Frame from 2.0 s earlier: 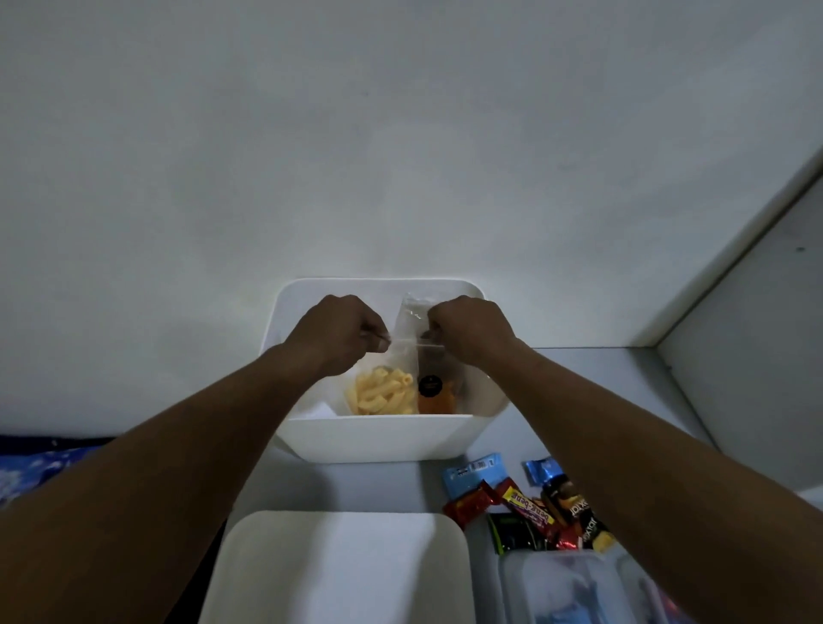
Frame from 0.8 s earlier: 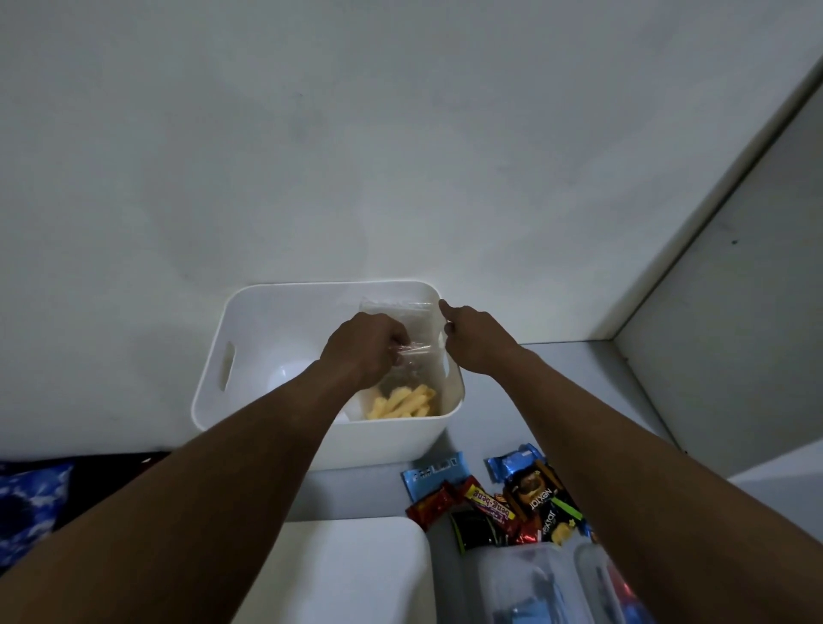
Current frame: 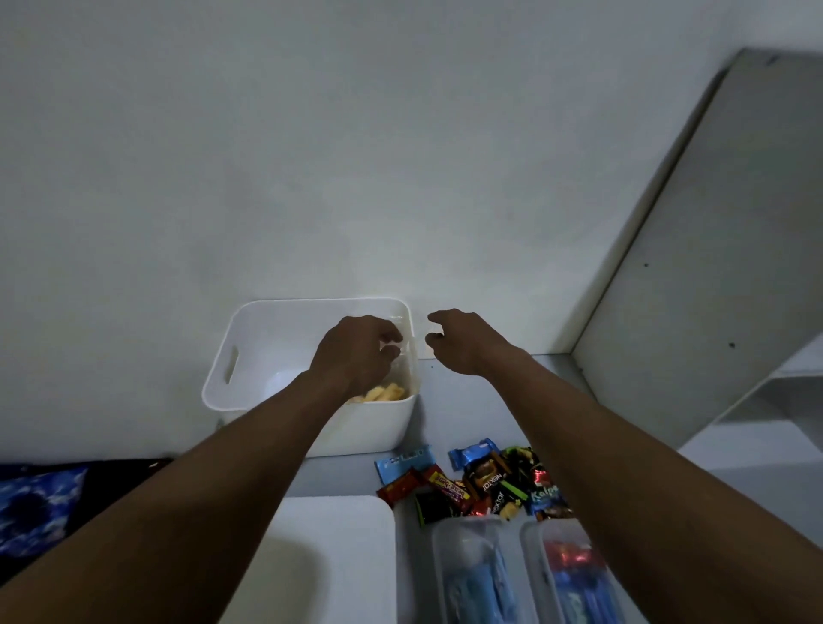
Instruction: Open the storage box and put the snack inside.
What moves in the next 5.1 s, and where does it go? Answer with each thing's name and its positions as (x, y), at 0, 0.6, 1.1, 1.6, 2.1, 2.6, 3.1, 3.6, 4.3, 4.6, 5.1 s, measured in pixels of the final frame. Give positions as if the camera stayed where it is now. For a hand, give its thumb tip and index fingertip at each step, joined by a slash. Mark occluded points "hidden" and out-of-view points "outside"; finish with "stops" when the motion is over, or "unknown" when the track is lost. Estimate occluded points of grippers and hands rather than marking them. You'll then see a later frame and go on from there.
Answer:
clear container of light blue packets: (478, 575) (478, 575) (471, 578) (470, 561) (560, 554) (572, 569) (576, 565) (535, 463) (290, 282) (292, 320) (289, 339)
clear container of red and dark blue packets: (576, 575) (576, 575) (576, 575) (576, 575) (576, 575) (576, 575) outside (516, 524) (313, 349) (314, 386) (308, 401)
left hand: (396, 344)/(398, 334) (508, 530)/(496, 490) (483, 620)/(437, 546) (476, 610)/(437, 546) (577, 605)/(542, 540) (590, 593)/(541, 542) (595, 602)/(582, 591) (538, 485)/(528, 450) (254, 273)/(232, 237) (260, 311)/(243, 283) (264, 333)/(270, 308)
right hand: (431, 334)/(432, 311) (556, 495)/(553, 470) (532, 609)/(521, 552) (523, 616)/(519, 557) (629, 607)/(619, 534) (639, 593)/(635, 544) (642, 595)/(626, 597) (599, 476)/(594, 444) (306, 272)/(332, 237) (304, 313)/(326, 281) (302, 333)/(310, 301)

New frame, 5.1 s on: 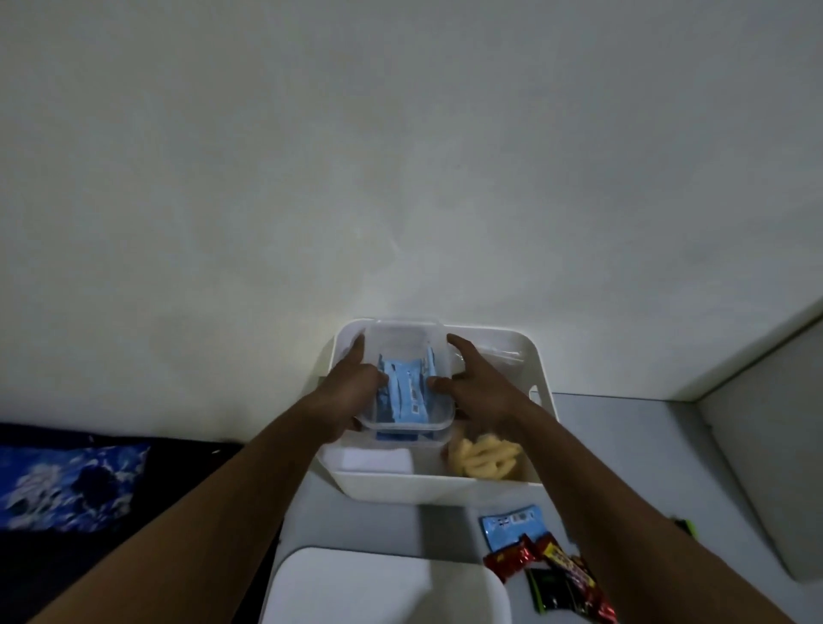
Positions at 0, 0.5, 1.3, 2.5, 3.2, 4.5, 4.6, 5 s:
clear container of light blue packets: (405, 378) (389, 376) (390, 412) (391, 416) (377, 383) stops
clear container of red and dark blue packets: (403, 435) (381, 449) (394, 461) (405, 456) hidden hidden hidden hidden
black and green snack packet: hidden hidden hidden hidden hidden (671, 539) (675, 541) (697, 532)
left hand: (382, 374)/(388, 342) (361, 373)/(372, 338) (375, 391)/(371, 368) (389, 414)/(363, 369) (496, 422)/(484, 373) (641, 557)/(616, 530) (641, 559)/(621, 532) (647, 558)/(633, 529)
right hand: (428, 380)/(436, 339) (411, 384)/(421, 340) (414, 410)/(430, 369) (415, 424)/(423, 378) (558, 454)/(550, 403) (666, 545)/(678, 538) (666, 547)/(683, 543) (685, 535)/(702, 536)

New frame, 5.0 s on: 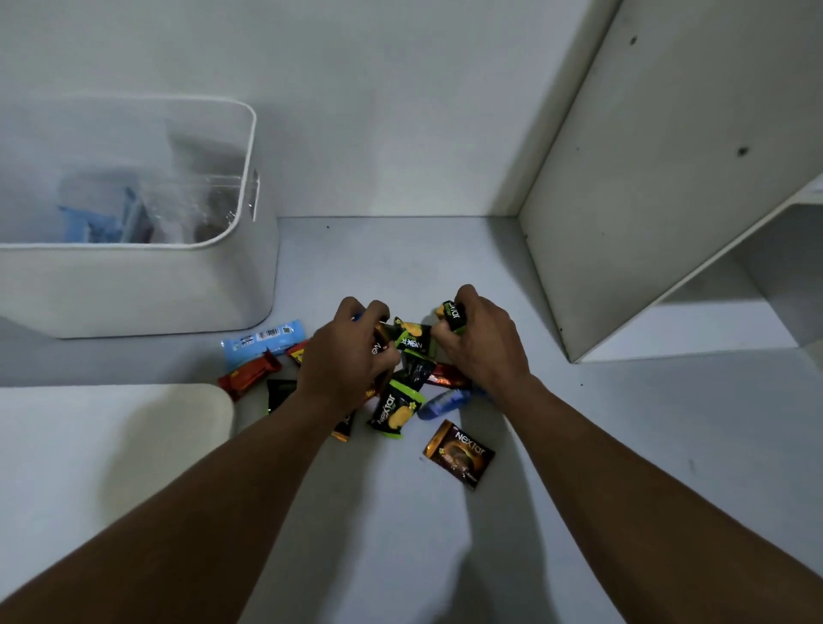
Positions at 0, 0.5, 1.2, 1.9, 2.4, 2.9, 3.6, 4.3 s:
handful of dark and blue snack packets: (379, 337) (190, 137) hidden hidden hidden hidden hidden hidden
black and green snack packet: (451, 315) (318, 120) hidden hidden hidden hidden hidden hidden
light blue and red-yellow snack packets: (262, 342) (262, 342) (262, 342) (262, 342) (262, 342) (262, 342) (329, 335) (231, 189)
black snack packet: hidden (350, 351) (350, 351) (350, 351) (350, 351) (355, 343) (377, 331) (339, 146)
left hand: (393, 348)/(383, 322) (209, 157)/(185, 109) (124, 198)/(113, 160) (295, 378)/(285, 351) (350, 380)/(323, 344) (344, 363)/(323, 327) (353, 358)/(340, 347) (250, 191)/(209, 118)
right hand: (438, 320)/(458, 319) (295, 137)/(326, 132) (117, 138)/(176, 148) (352, 360)/(383, 307) (386, 347)/(399, 340) (365, 350)/(365, 317) (364, 336)/(380, 312) (321, 160)/(350, 157)

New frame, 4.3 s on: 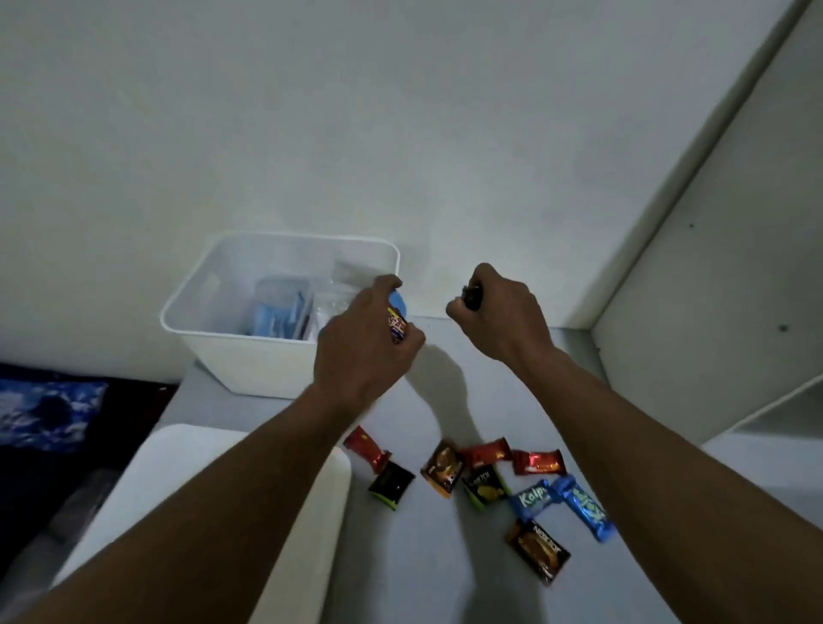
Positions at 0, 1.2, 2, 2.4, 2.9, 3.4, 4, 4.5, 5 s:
red and black snack packets: (368, 449) (368, 449) (392, 442) (417, 461) (357, 305) hidden hidden hidden hidden
brown and red snack packets: (463, 461) (463, 461) (450, 451) (467, 421) (402, 288) (338, 328) hidden hidden hidden
brown and black-green Nextar packets: (539, 549) (539, 549) (539, 549) (539, 549) (539, 549) (539, 549) (539, 549) (462, 491) (448, 491)
red and blue snack packets: (539, 464) (539, 464) (539, 464) (539, 464) (539, 464) (539, 464) (539, 464) (530, 461) (514, 455)
left hand: (416, 323)/(398, 278) (427, 470)/(410, 434) (428, 471)/(415, 478) (423, 463)/(416, 462) (366, 313)/(364, 304) (307, 280)/(307, 272) (540, 540)/(482, 465) (475, 503)/(462, 479) (453, 484)/(441, 485)
right hand: (457, 302)/(476, 300) (460, 408)/(474, 390) (454, 447)/(469, 448) (465, 415)/(481, 418) (401, 282)/(420, 295) (340, 267)/(357, 264) (507, 465)/(531, 417) (514, 456)/(523, 437) (505, 448)/(506, 437)

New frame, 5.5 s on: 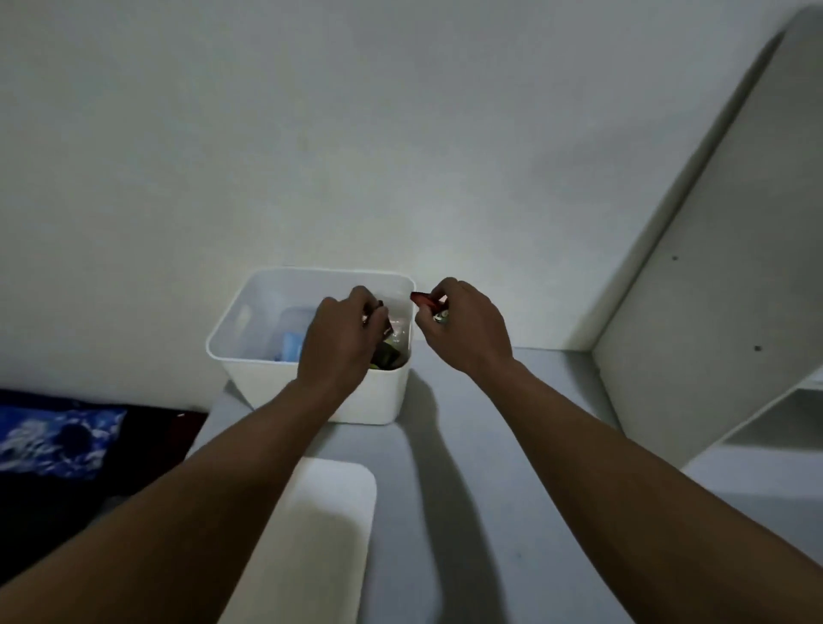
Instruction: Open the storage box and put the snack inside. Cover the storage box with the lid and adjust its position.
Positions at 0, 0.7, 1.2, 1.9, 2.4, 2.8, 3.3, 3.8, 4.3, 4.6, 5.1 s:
white storage box lid: (285, 547) (285, 547) (285, 547) (243, 539) (222, 540) (228, 462) (295, 310) (319, 310) stops
red and blue snack packets: (428, 304) (338, 345) (338, 345) (338, 345) (338, 345) (338, 345) hidden hidden hidden hidden hidden
left hand: (382, 307)/(374, 317) (297, 299)/(302, 301) (217, 482)/(207, 449) (191, 530)/(154, 489) (153, 531)/(153, 471) (133, 451)/(138, 393) (220, 293)/(202, 275) (234, 298)/(244, 289) (222, 298)/(226, 305) (229, 302)/(231, 293) (217, 300)/(229, 292)
right hand: (423, 303)/(435, 303) (352, 294)/(360, 297) (310, 435)/(340, 396) (298, 545)/(355, 493) (320, 542)/(340, 505) (349, 482)/(384, 419) (395, 314)/(395, 297) (400, 315)/(403, 314) (394, 315)/(406, 318) (398, 316)/(400, 315) (391, 306)/(401, 312)

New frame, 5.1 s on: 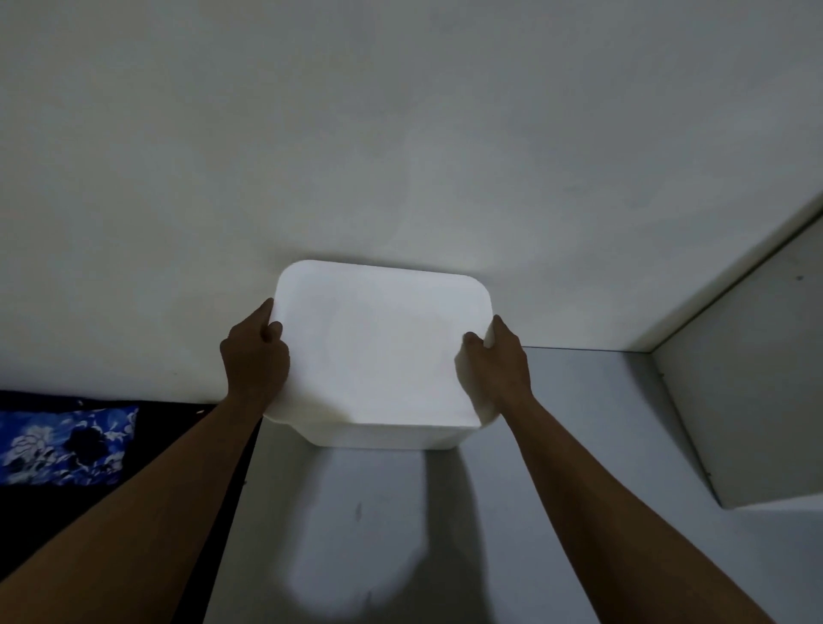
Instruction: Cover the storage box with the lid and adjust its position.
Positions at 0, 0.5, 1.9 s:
left hand: (265, 335)/(276, 321) (301, 328)/(271, 310) (315, 325)/(295, 296)
right hand: (472, 335)/(479, 340) (480, 338)/(475, 330) (472, 341)/(495, 318)

